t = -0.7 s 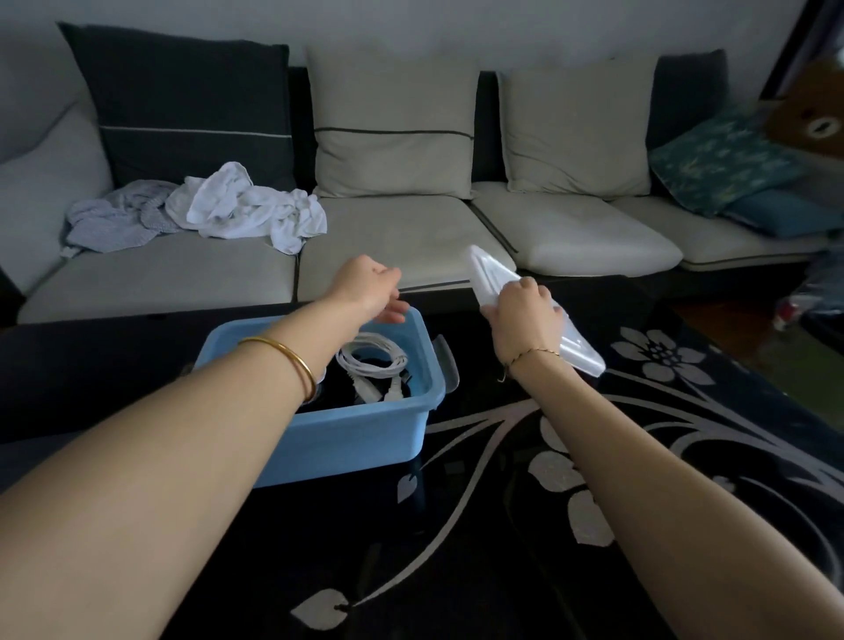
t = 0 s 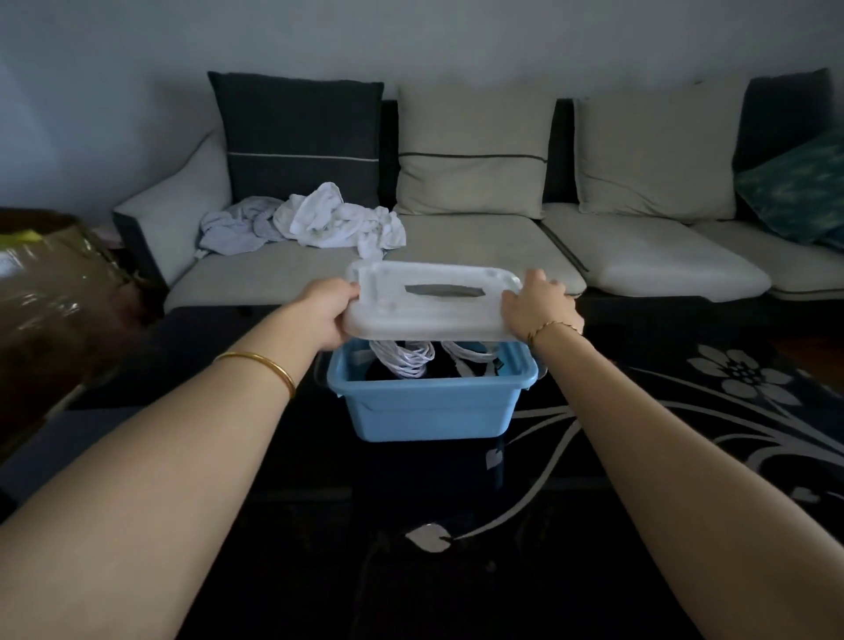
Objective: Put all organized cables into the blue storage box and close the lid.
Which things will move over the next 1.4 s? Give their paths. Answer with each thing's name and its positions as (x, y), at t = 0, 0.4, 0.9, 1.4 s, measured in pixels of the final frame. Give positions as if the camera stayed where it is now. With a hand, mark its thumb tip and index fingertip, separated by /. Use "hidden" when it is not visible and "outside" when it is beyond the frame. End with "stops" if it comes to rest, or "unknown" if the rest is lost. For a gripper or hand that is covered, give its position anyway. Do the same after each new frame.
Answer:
white plastic lid with gray handle: (435, 300) (428, 335) (431, 347) (430, 347)
left hand: (363, 292)/(367, 290) (345, 322)/(324, 327) (355, 343)/(334, 349) (349, 334)/(336, 353)
right hand: (511, 290)/(527, 286) (511, 325)/(519, 324) (506, 334)/(539, 331) (518, 329)/(524, 350)

